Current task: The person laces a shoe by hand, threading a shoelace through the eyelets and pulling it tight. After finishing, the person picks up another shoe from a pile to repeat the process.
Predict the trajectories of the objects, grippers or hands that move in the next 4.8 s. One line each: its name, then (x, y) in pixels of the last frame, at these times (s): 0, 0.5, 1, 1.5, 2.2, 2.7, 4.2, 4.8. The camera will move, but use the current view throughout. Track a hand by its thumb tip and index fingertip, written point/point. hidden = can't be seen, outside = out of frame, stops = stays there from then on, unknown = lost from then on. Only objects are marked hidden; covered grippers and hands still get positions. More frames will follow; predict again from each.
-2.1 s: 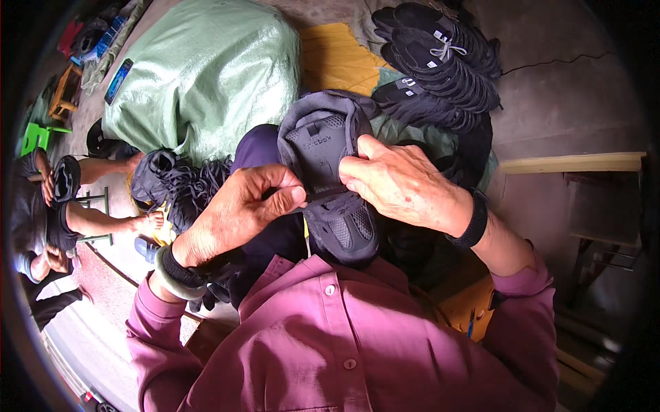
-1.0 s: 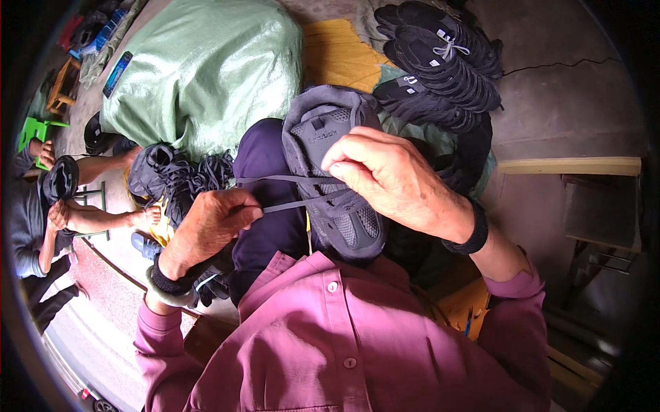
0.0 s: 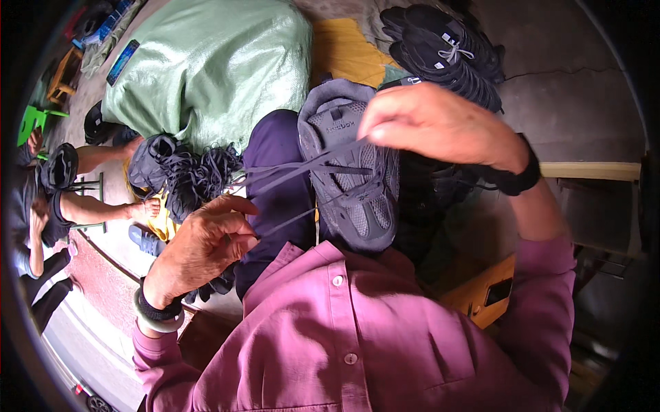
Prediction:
dark gray flat shoelace: (335, 180) (341, 181) (334, 187) (337, 184) (333, 184) (337, 184) (337, 180) (350, 175)
left hand: (256, 248)/(251, 245) (220, 236)/(219, 231) (256, 222)/(258, 206) (311, 203)/(309, 203) (321, 194)/(317, 195) (331, 204)/(326, 203) (330, 193)/(316, 195) (314, 212)/(310, 200)
right hand: (374, 138)/(370, 138) (421, 135)/(418, 135) (365, 176)/(359, 174) (371, 169)/(370, 164) (359, 186)/(357, 178) (358, 189)/(364, 184) (352, 174)/(354, 171) (429, 79)/(411, 85)

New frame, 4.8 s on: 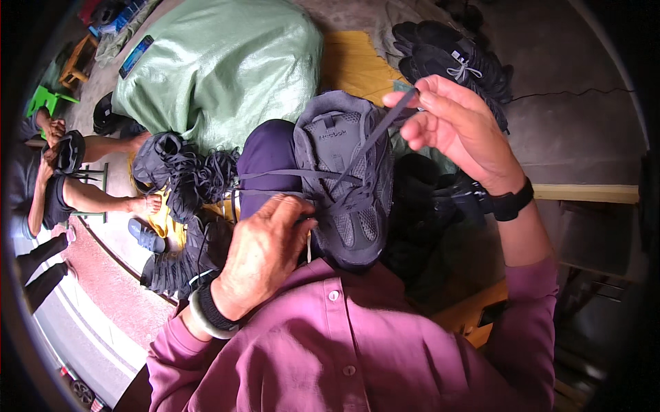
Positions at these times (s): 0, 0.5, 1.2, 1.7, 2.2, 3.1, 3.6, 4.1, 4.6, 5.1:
left hand: (306, 223)/(303, 211) (286, 208)/(285, 208) (289, 215)/(292, 208) (317, 218)/(316, 189) (323, 202)/(318, 186) (327, 203)/(319, 189) (321, 205)/(325, 202) (299, 181)/(302, 165) (276, 195)/(272, 191) (245, 187)/(248, 180)
right hand: (425, 95)/(407, 101) (386, 98)/(373, 80) (559, 69)/(553, 63) unknown

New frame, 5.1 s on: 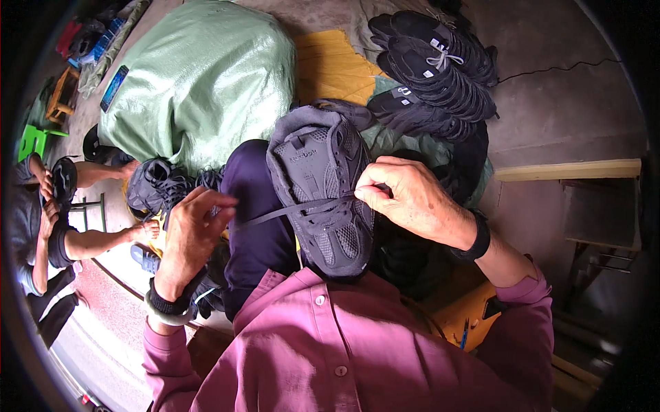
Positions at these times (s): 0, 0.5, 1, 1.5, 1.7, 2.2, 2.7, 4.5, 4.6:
dark gray flat shoelace: (324, 205) (321, 209) (319, 210) (318, 208) (301, 213) (294, 217) (299, 210) (342, 202) (342, 201)
left hand: (229, 215)/(232, 207) (278, 199)/(280, 193) (279, 212)/(278, 205) (282, 219)/(286, 218) (283, 221)/(288, 220) (285, 219)/(290, 218) (288, 215)/(293, 217) (324, 195)/(331, 183) (327, 193)/(333, 182)
right hand: (362, 195)/(372, 194) (360, 196)/(369, 196) (355, 192)/(364, 192) (354, 189)/(368, 180) (314, 201)/(314, 190) (306, 213)/(309, 208) (309, 210)/(314, 206) (364, 190)/(367, 185) (364, 192)/(366, 187)

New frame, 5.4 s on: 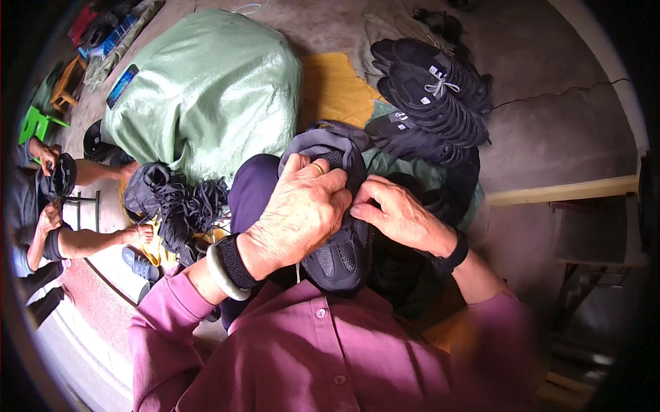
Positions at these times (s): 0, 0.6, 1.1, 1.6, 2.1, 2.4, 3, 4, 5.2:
dark gray flat shoelace: (348, 215) (318, 215) (329, 217) (329, 215) (331, 218) (332, 217) (328, 218) (318, 218) (324, 215)
left hand: (337, 215)/(338, 210) (136, 188)/(137, 184) (281, 212)/(278, 194) (282, 215)/(277, 200) (290, 210)/(283, 205) (295, 208)/(286, 208) (279, 212)/(273, 216) (172, 184)/(172, 186) (269, 184)/(270, 178)
right hand: (354, 212)/(364, 207) (358, 210)/(363, 204) (372, 223)/(377, 207) (385, 205)/(368, 211) (376, 228)/(371, 219) (396, 199)/(392, 196) (392, 182)/(374, 175) (353, 209)/(343, 196) (352, 196)/(352, 195)

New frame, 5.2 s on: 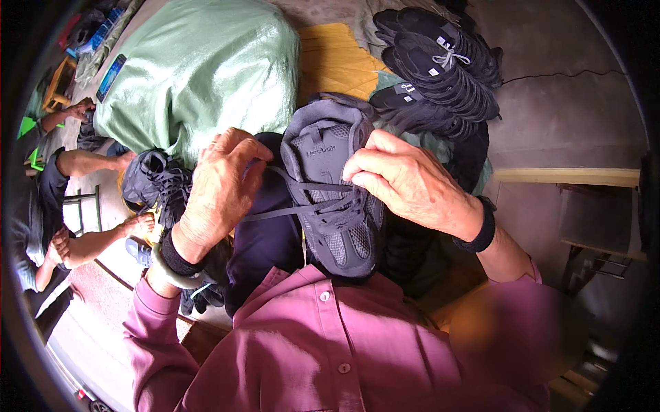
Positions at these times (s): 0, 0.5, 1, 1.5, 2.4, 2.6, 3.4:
dark gray flat shoelace: (328, 200) (325, 201) (219, 200) (298, 198) (304, 211) (311, 212) (317, 213)
left hand: (266, 168)/(267, 161) (288, 213)/(281, 202) (250, 248)/(246, 253) (245, 271)/(234, 264) (302, 228)/(303, 195) (308, 223)/(315, 204) (313, 235)/(304, 214)
right hand: (358, 179)/(358, 177) (341, 177)/(337, 174) (261, 215)/(236, 207) (317, 180)/(319, 178) (316, 211)/(322, 208) (323, 214)/(328, 209) (329, 201)/(333, 196)

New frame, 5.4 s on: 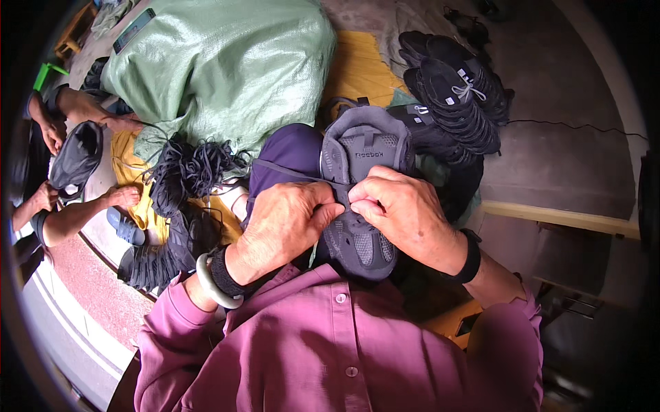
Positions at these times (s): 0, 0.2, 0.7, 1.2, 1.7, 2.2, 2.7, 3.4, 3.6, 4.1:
dark gray mesh sneaker: (364, 192) (365, 192) (368, 191) (368, 191) (368, 191) (368, 191) (368, 191) (373, 192) stops
dark gray flat shoelace: (345, 201) (347, 202) (366, 203) (364, 205) (363, 203) (371, 198) (360, 198) (372, 200) (384, 201) (390, 199)
left hand: (337, 212)/(321, 211) (344, 214)/(329, 210) (302, 200)/(306, 190) (316, 224)/(313, 219) (313, 232)/(318, 217) (318, 208)/(320, 174) (289, 206)/(283, 202) (325, 181)/(334, 169) (361, 184)/(375, 172) (376, 185)/(384, 179)
right hand: (360, 204)/(362, 201) (359, 202)/(365, 203) (455, 154)/(444, 154) (412, 156)/(400, 140) (572, 121)/(569, 113) unknown

